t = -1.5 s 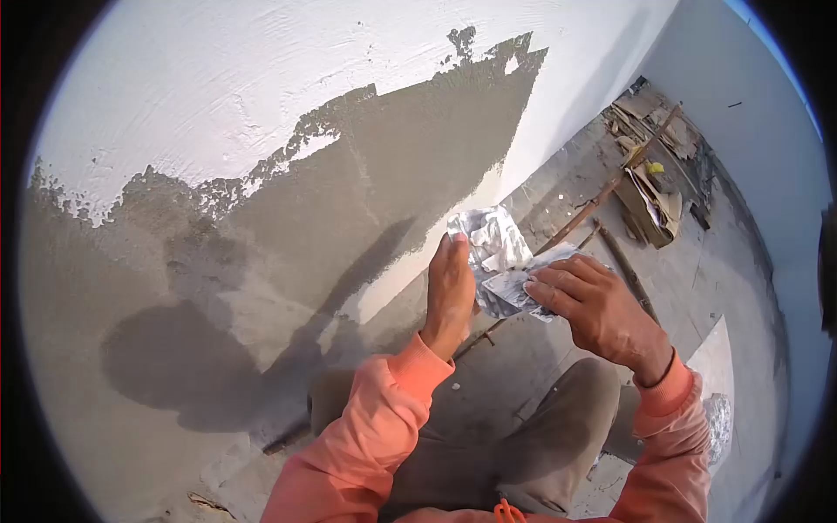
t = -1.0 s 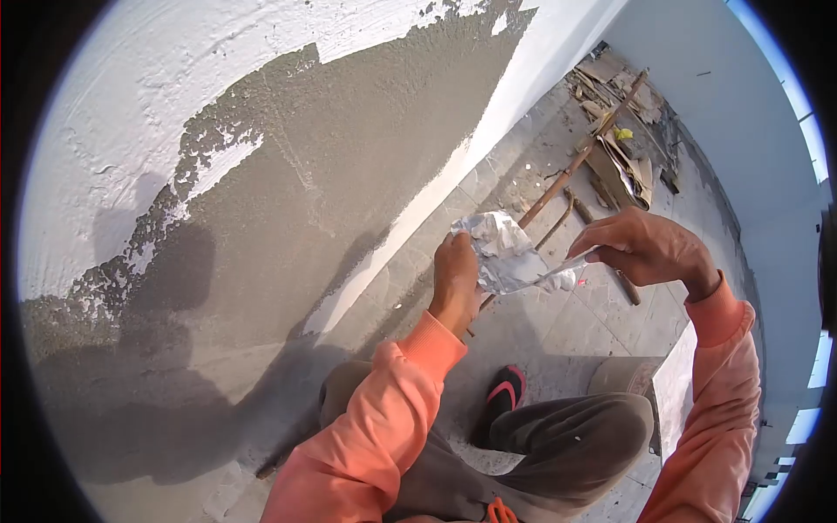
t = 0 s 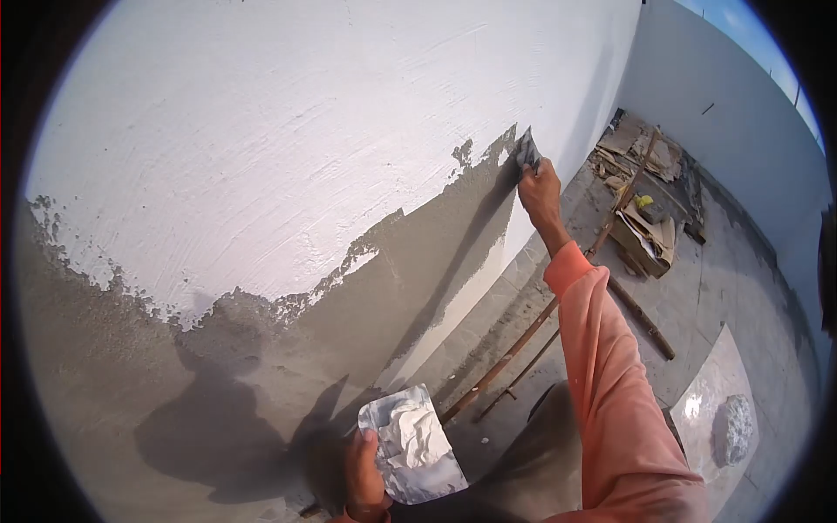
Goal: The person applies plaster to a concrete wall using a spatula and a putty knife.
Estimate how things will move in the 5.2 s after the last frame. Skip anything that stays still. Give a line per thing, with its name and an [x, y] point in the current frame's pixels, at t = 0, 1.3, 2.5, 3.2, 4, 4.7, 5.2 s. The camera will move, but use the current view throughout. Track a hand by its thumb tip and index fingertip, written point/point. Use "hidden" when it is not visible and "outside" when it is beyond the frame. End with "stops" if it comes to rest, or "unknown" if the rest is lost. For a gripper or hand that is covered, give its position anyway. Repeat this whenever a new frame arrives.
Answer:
metal plastering spatula with a rounded corner: [412, 445] [439, 372] [414, 412] [373, 450] [359, 459] [350, 447] [373, 398]
dark rectangular steel putty knife: [527, 150] [458, 405] [521, 182] [405, 285] [509, 171] [451, 357] [396, 424]
left hand: [366, 431]/[383, 413] [403, 355]/[429, 340] [372, 399]/[392, 383] [325, 443]/[343, 423] [313, 452]/[330, 431] [302, 448]/[312, 426] [337, 389]/[360, 369]
right hand: [528, 167]/[528, 162] [516, 415]/[470, 404] [522, 192]/[525, 182] [400, 314]/[406, 272] [506, 191]/[514, 169] [466, 387]/[458, 371] [445, 442]/[395, 427]

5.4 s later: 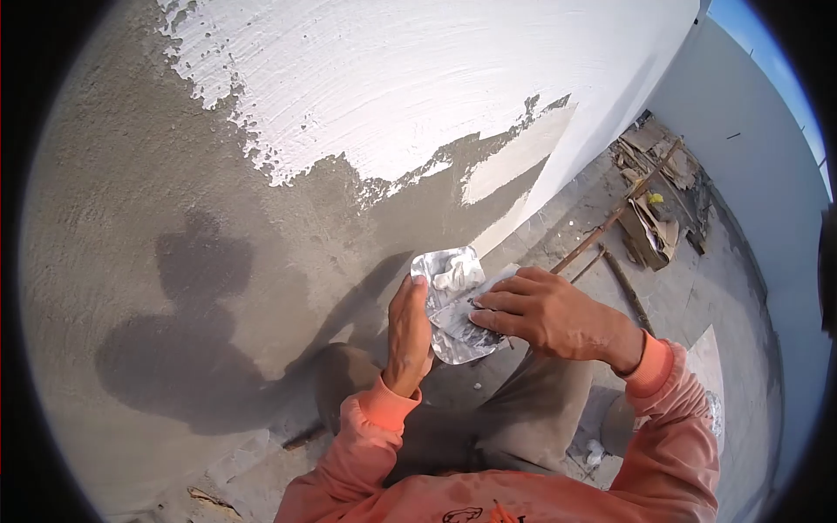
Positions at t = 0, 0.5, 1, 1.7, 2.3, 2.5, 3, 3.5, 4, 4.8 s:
metal plastering spatula with a rounded corner: [452, 298] [469, 284] [435, 330] [433, 322] [430, 325] [432, 325] [433, 314] [443, 307] [460, 293] [438, 328]
dark rectangular steel putty knife: [481, 307] [599, 180] [578, 124] [479, 160] [575, 126] [558, 102] [493, 220] [469, 307] [593, 178] [541, 107]
left hand: [419, 279]/[442, 269] [437, 263]/[452, 255] [409, 308]/[425, 300] [407, 304]/[425, 291] [402, 308]/[417, 300] [405, 310]/[422, 301] [399, 298]/[410, 290] [407, 281]/[433, 270] [426, 267]/[445, 262] [413, 304]/[436, 295]
right hand: [519, 331]/[482, 315] [613, 180]/[603, 167] [579, 117]/[577, 113] [472, 194]/[485, 146] [577, 121]/[573, 117] [551, 120]/[564, 99] [513, 241]/[502, 216] [503, 332]/[469, 311] [606, 181]/[596, 174] [539, 122]/[553, 102]

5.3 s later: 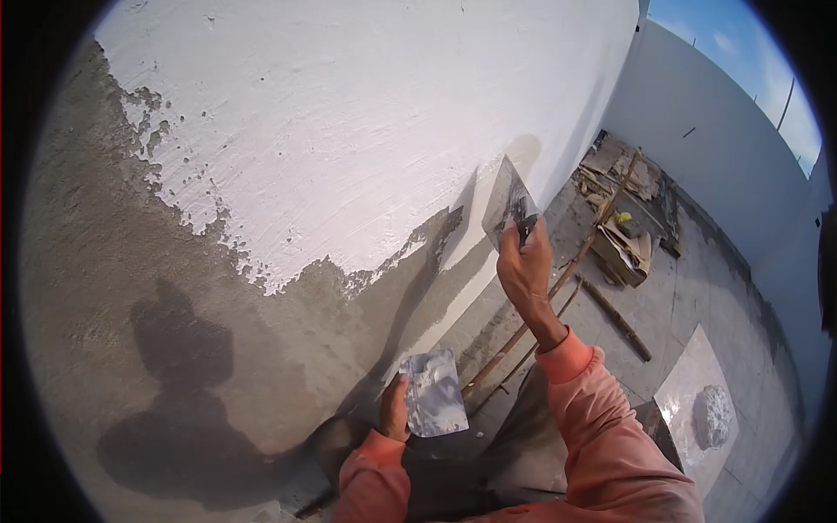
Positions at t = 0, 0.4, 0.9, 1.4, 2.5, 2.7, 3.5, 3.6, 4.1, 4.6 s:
metal plastering spatula with a rounded corner: [432, 392] [428, 394] [429, 395] [427, 385] [457, 364] [451, 340] [482, 369] [477, 373] [471, 368] [472, 352]
dark rectangular steel putty knife: [510, 207] [534, 171] [449, 221] [493, 302] [545, 335] [576, 353] [510, 373] [508, 374] [500, 377] [505, 352]
left hand: [406, 375]/[424, 363] [400, 377]/[415, 367] [403, 376]/[420, 364] [393, 368]/[414, 357] [415, 342]/[439, 330] [403, 328]/[420, 314] [475, 400]/[477, 364] [473, 413]/[479, 369] [444, 404]/[474, 372] [448, 374]/[472, 350]
right hand: [513, 227]/[512, 207] [538, 168]/[533, 167] [448, 254]/[457, 206] [512, 325]/[501, 309] [569, 353]/[546, 331] [590, 368]/[580, 355] [528, 359]/[513, 361] [525, 360]/[508, 361] [516, 365]/[504, 356] [523, 341]/[510, 336]

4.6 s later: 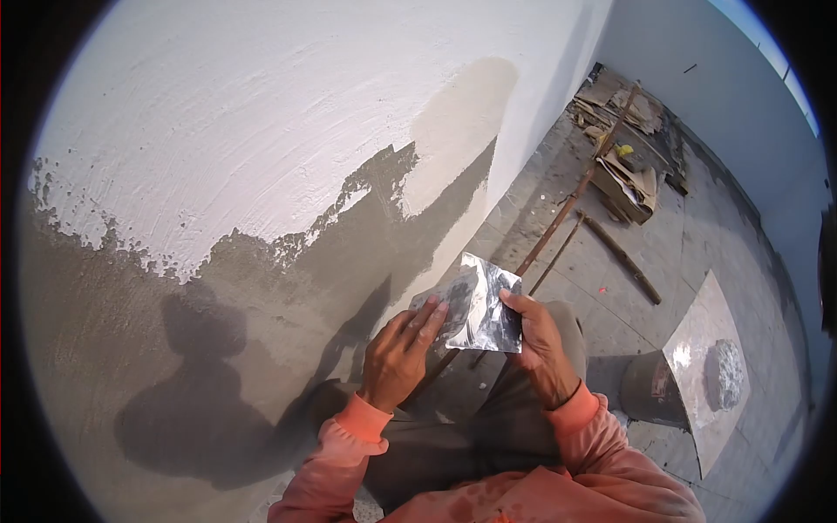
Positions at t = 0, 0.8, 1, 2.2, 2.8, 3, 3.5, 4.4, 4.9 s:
metal plastering spatula with a rounded corner: [442, 307] [426, 302] [418, 302] [363, 353] [434, 318] [434, 331] [421, 359] [416, 406] [420, 414]
dark rectangular steel putty knife: [484, 305] [506, 146] [492, 154] [425, 280] [457, 354] [497, 321] [527, 154] [413, 241] [528, 107]
left hand: [419, 333]/[439, 306] [417, 319]/[415, 315] [410, 319]/[410, 312] [343, 358]/[348, 327] [418, 329]/[434, 310] [412, 321]/[421, 301] [401, 362]/[390, 333] [397, 416]/[383, 390] [400, 424]/[387, 399]
right hand: [504, 291]/[489, 286] [507, 151]/[504, 144] [491, 163]/[491, 156] [432, 296]/[429, 278] [484, 384]/[444, 368] [523, 342]/[490, 327] [529, 153]/[528, 153] [415, 271]/[423, 232] [529, 119]/[532, 110]

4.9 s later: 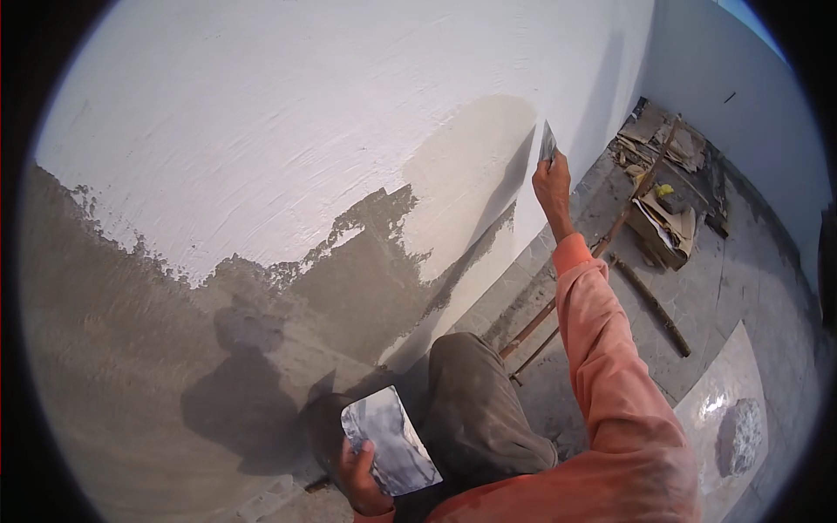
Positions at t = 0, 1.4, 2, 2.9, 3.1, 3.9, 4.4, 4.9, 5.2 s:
metal plastering spatula with a rounded corner: [390, 441] [377, 443] [365, 407] [373, 386] [376, 404] [363, 405] [362, 413] [358, 413] [374, 390]
dark rectangular steel putty knife: [547, 145] [479, 150] [413, 289] [526, 193] [516, 163] [513, 195] [448, 203] [409, 311] [401, 412]
left hand: [367, 445]/[364, 420] [353, 447]/[349, 421] [342, 411]/[347, 387] [348, 381]/[359, 352] [351, 400]/[359, 372] [340, 408]/[342, 385] [338, 416]/[339, 392] [334, 417]/[335, 392] [358, 394]/[366, 373]
right hand: [546, 159]/[551, 148] [475, 176]/[484, 140] [429, 322]/[418, 315] [528, 215]/[531, 194] [513, 182]/[518, 165] [514, 214]/[512, 214] [446, 234]/[454, 196] [421, 340]/[414, 319] [422, 444]/[388, 426]

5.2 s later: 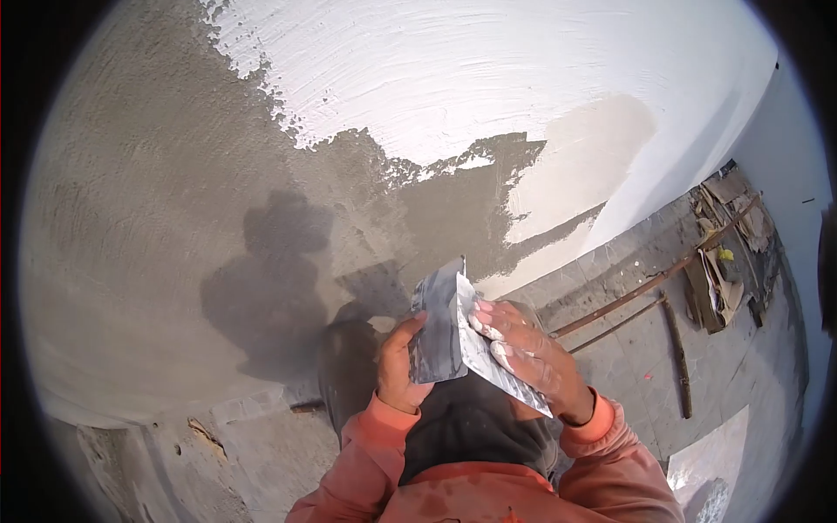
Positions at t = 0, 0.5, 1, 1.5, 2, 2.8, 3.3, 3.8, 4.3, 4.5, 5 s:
metal plastering spatula with a rounded corner: [438, 324] [466, 317] [439, 291] [471, 312] [467, 295] [525, 307] [509, 316] [453, 342] [433, 356] [443, 352] [420, 364]
dark rectangular steel putty knife: [497, 348] [553, 264] [560, 295] [549, 357] [555, 307] [542, 330] [553, 303] [606, 246] [591, 218] [590, 235] [590, 234]
left hand: [421, 323]/[436, 305] [446, 299]/[465, 307] [409, 288]/[414, 257] [457, 303]/[477, 292] [433, 282]/[443, 256] [514, 340]/[513, 314] [484, 348]/[487, 331] [430, 341]/[431, 347] [408, 349]/[413, 351] [414, 345]/[420, 346] [388, 358]/[397, 354]
right hand: [495, 390]/[491, 356] [590, 264]/[578, 242] [586, 294]/[579, 277] [555, 387]/[552, 365] [558, 333]/[556, 304] [544, 335]/[536, 326] [576, 298]/[566, 291] [610, 248]/[606, 247] [582, 227]/[591, 219] [590, 242]/[591, 239] [595, 231]/[592, 230]

